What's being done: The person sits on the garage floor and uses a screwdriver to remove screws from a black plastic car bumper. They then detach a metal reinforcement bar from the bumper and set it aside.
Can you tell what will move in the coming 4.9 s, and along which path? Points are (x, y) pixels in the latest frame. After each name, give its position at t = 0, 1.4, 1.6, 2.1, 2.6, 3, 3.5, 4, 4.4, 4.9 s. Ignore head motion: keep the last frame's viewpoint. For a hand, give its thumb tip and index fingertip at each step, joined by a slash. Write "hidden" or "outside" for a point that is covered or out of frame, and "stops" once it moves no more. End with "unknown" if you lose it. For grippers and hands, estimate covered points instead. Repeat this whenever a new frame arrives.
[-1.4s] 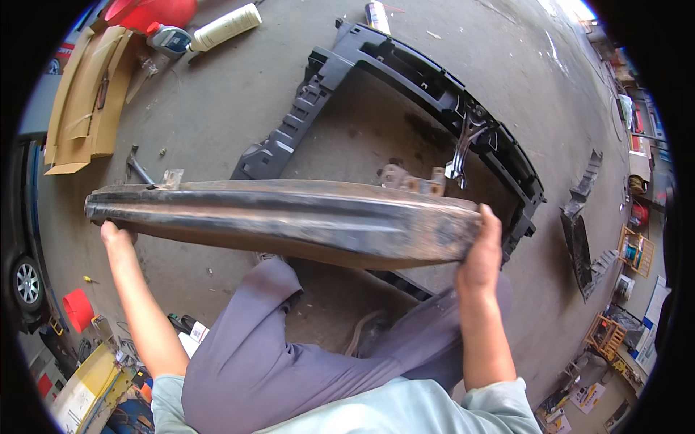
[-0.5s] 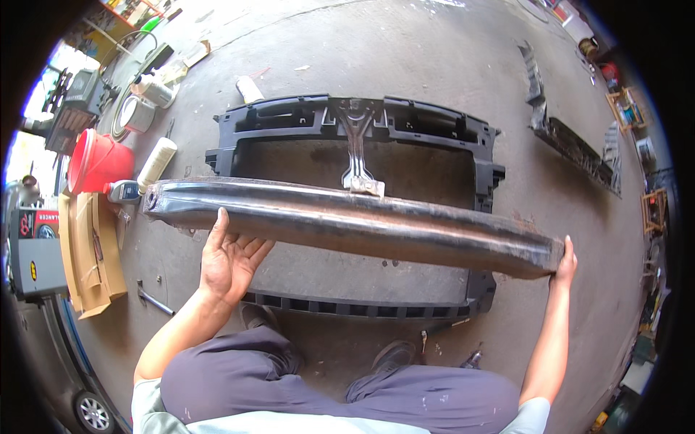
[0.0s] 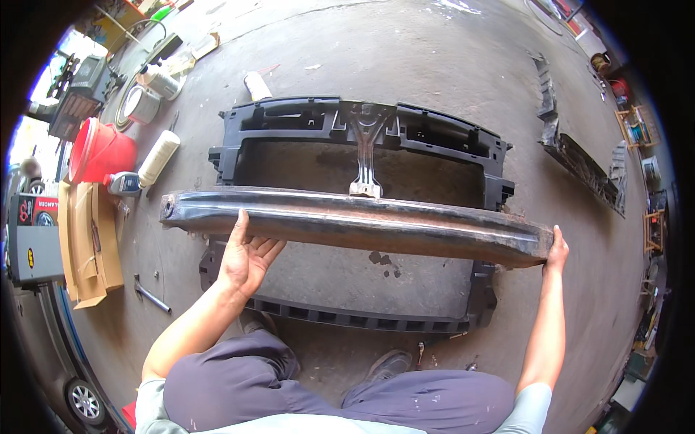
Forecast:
rusty metal reinforcement bar: (358, 225) (353, 225) (358, 230) (314, 213) (302, 219) (293, 222) (299, 227) (357, 218) (383, 216) (422, 202)
left hand: (240, 210)/(265, 216) (247, 212)/(274, 218) (245, 214)/(278, 225) (171, 229)/(177, 241) (211, 224)/(212, 217) (207, 228)/(210, 223) (200, 238)/(197, 241) (305, 240)/(318, 165) (296, 233)/(310, 190) (301, 221)/(329, 174)
right hand: (556, 225)/(547, 228) (552, 225)/(545, 231) (552, 231)/(547, 238) (468, 219)/(475, 177) (331, 247)/(318, 189) (333, 241)/(321, 194) (328, 242)/(317, 198) (309, 237)/(316, 201) (442, 207)/(453, 180) (525, 224)/(535, 221)

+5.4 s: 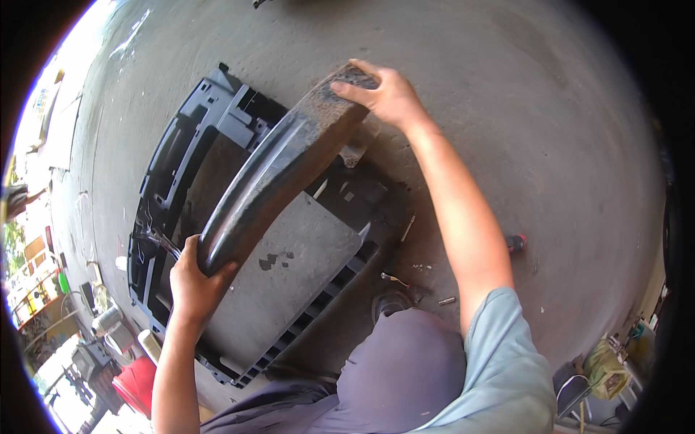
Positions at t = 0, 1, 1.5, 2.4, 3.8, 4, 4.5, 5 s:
rusty metal reinforcement bar: (261, 187) (263, 220) (263, 229) (244, 201) (222, 288) (222, 287) (213, 291) (211, 290)
left hand: (231, 266)/(204, 238) (247, 270)/(212, 237) (248, 267)/(212, 233) (226, 266)/(200, 230) (211, 321)/(195, 296) (212, 319)/(196, 295) stops
right hand: (332, 93)/(354, 64) (350, 87)/(362, 68) (353, 82)/(364, 64) (478, 230)/(481, 221) (192, 259)/(190, 253) (194, 259)/(192, 254) (195, 256)/(193, 248) (189, 256)/(196, 241)

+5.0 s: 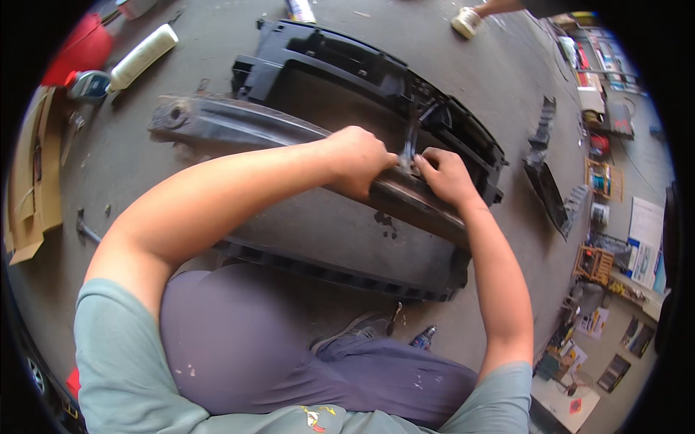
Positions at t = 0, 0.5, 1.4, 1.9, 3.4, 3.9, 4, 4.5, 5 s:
rusty metal reinforcement bar: (342, 163) (356, 169) (312, 140) (372, 180) (447, 213) (469, 195) (489, 198) (535, 182) (493, 204)
black plastic bumper support frame: (396, 85) (396, 85) (396, 85) (396, 85) (396, 85) (389, 175) (373, 179) (397, 92) (370, 189)
black-handled screwdriver: (413, 296) (413, 296) (413, 296) (413, 296) (413, 296) (399, 294) (400, 292) (404, 274) (435, 298)
ratchet wrench with dark red handle: (394, 319) (394, 319) (394, 319) (394, 319) (394, 319) (393, 317) (393, 317) (392, 316) (417, 318)
left hand: (370, 195)/(382, 168) (363, 192)/(380, 166) (368, 191)/(383, 169) (360, 188)/(380, 160) (386, 289)/(406, 256) (384, 282)/(386, 262) (404, 284)/(410, 264) (478, 275)/(468, 227) (412, 290)/(415, 269)
right hand: (417, 159)/(421, 161) (429, 155)/(421, 165) (416, 159)/(423, 163) (407, 160)/(417, 163) (412, 317)/(409, 318) (382, 296)/(391, 301) (383, 294)/(392, 300) (379, 287)/(394, 287) (380, 329)/(391, 325)

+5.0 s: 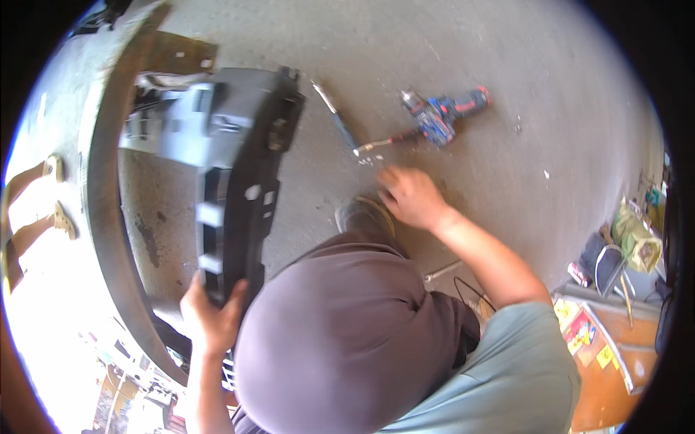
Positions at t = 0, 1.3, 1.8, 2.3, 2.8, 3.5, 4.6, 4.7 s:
rusty metal reinforcement bar: (103, 206) (176, 206) (177, 200) (176, 190) (170, 189) (146, 240) (140, 233) (140, 233)
black plastic bumper support frame: (223, 184) (121, 226) stops
left hand: (241, 280)/(220, 268) (213, 213)/(152, 171) (208, 224)/(157, 168) (202, 221)/(156, 167) (205, 224)/(154, 164) (180, 203)/(150, 158) stops
right hand: (383, 197)/(381, 178) (227, 19)/(220, 26) (232, 33)/(227, 40) (227, 36)/(223, 46) (192, 63)/(198, 63) (201, 100)/(202, 98) (204, 104)/(209, 97) (204, 104)/(209, 98)

